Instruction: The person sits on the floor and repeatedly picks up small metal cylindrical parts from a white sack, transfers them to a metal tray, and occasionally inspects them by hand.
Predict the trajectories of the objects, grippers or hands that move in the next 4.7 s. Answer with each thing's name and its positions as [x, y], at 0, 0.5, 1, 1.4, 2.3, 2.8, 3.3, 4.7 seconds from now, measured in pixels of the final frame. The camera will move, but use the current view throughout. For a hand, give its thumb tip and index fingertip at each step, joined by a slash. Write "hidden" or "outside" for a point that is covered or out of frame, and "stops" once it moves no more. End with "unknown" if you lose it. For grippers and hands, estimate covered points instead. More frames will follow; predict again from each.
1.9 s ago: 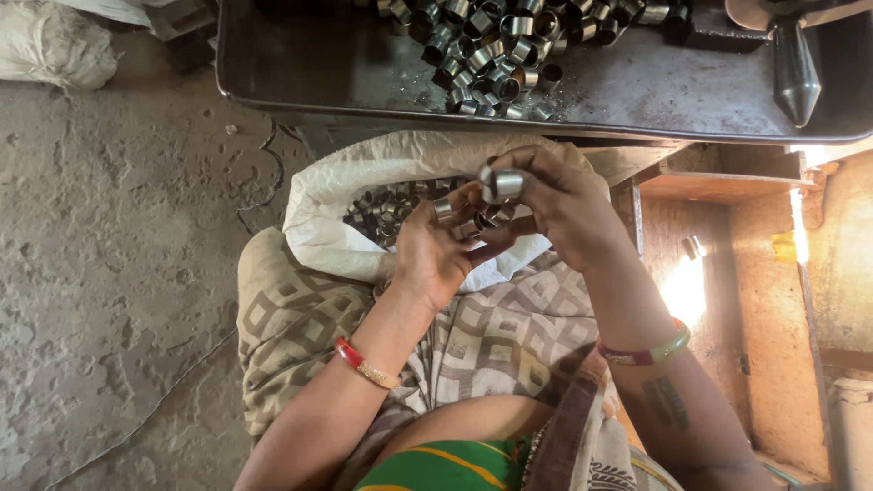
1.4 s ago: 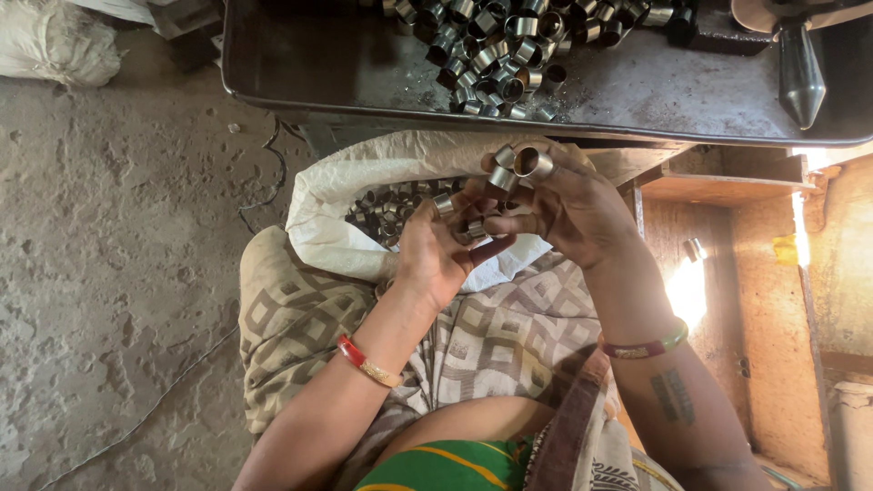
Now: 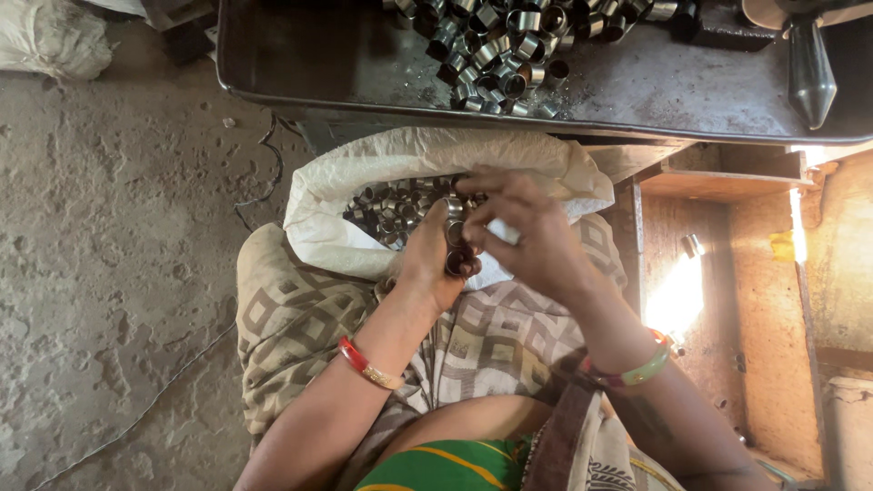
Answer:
handful of metal rings: [457, 239] [446, 221] [450, 214] [461, 217] [425, 238] hidden hidden hidden
handful of metal rings: hidden [542, 64] [574, 68] [482, 186] hidden hidden hidden hidden
handful of metal rings: hidden hidden hidden hidden [545, 35] [588, 54] [477, 211] [568, 207]
left hand: [441, 206]/[464, 211] [421, 200]/[464, 189] [430, 186]/[467, 174] [462, 193]/[473, 190] [437, 242]/[439, 239] [422, 187]/[434, 182] [448, 176]/[477, 174] [451, 178]/[454, 164]
right hand: [472, 232]/[480, 227] [504, 100]/[557, 29] [571, 82]/[564, 58] [492, 182]/[500, 162] [522, 63]/[542, 13] [598, 31]/[615, 8] [485, 222]/[472, 189] [593, 180]/[571, 181]

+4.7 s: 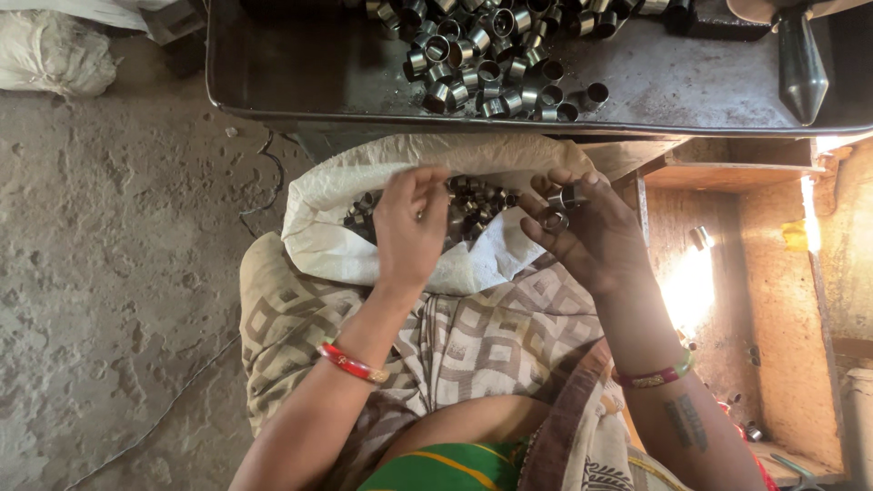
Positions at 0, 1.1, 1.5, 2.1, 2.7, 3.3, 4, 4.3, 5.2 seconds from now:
handful of metal rings: hidden [402, 40] [442, 56] [491, 208] [462, 210] [409, 230] hidden hidden hidden
handful of metal rings: hidden [619, 73] [633, 72] [535, 175] [533, 182] [519, 217] [470, 215] [467, 229] hidden
left hand: [444, 182]/[446, 167] outside [437, 64]/[439, 20] [482, 199]/[504, 176] [449, 209]/[468, 181] [420, 217]/[425, 187] [427, 207]/[433, 181] [454, 207]/[456, 179] [497, 118]/[485, 51]
right hand: [587, 179]/[564, 181] [600, 77]/[606, 60] [612, 69]/[615, 52] [518, 176]/[500, 151] [544, 173]/[528, 153] [532, 194]/[509, 185] [484, 220]/[472, 178] [477, 218]/[463, 185] [546, 118]/[581, 58]

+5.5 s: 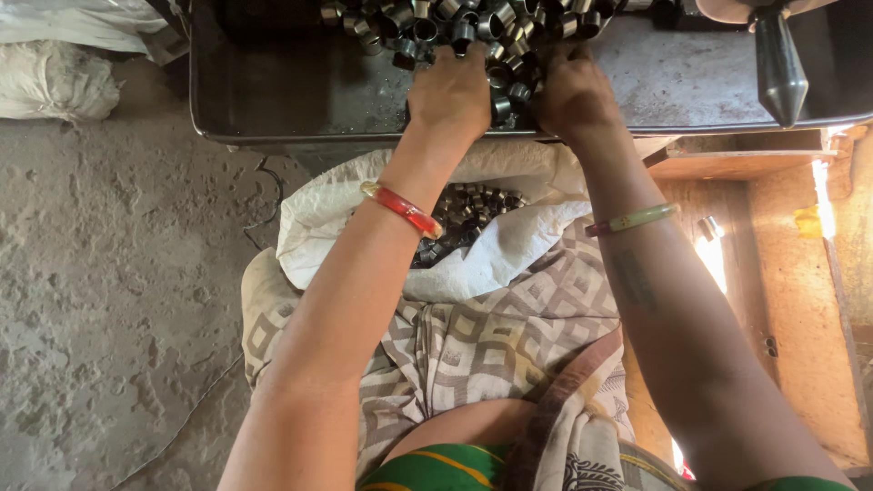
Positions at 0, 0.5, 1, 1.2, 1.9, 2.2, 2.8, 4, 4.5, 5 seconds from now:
handful of metal rings: [467, 71] [493, 77] [471, 46] [471, 52] [450, 201] hidden hidden hidden hidden hidden
handful of metal rings: [543, 79] [537, 72] [568, 47] [569, 50] [570, 63] [524, 198] [495, 218] hidden hidden hidden
handful of metal rings: hidden hidden hidden hidden hidden hidden hidden [475, 59] [432, 45] [455, 138]
handful of metal rings: hidden hidden hidden hidden hidden hidden hidden [542, 66] [551, 43] [580, 60]
left hand: [469, 105]/[470, 47] [501, 104]/[500, 53] [451, 16]/[472, 9] [448, 23]/[460, 11] [452, 200]/[451, 199] [436, 197]/[427, 200] [484, 82]/[476, 68] [490, 92]/[499, 38] [418, 21]/[429, 2] [444, 127]/[462, 109]
right hand: [534, 95]/[560, 43] [525, 82]/[532, 41] [575, 21]/[565, 22] [586, 16]/[567, 12] [578, 30]/[558, 24] [569, 160]/[509, 164] [562, 182]/[490, 183] [531, 96]/[533, 26] [538, 66]/[545, 28] [583, 22]/[568, 40]

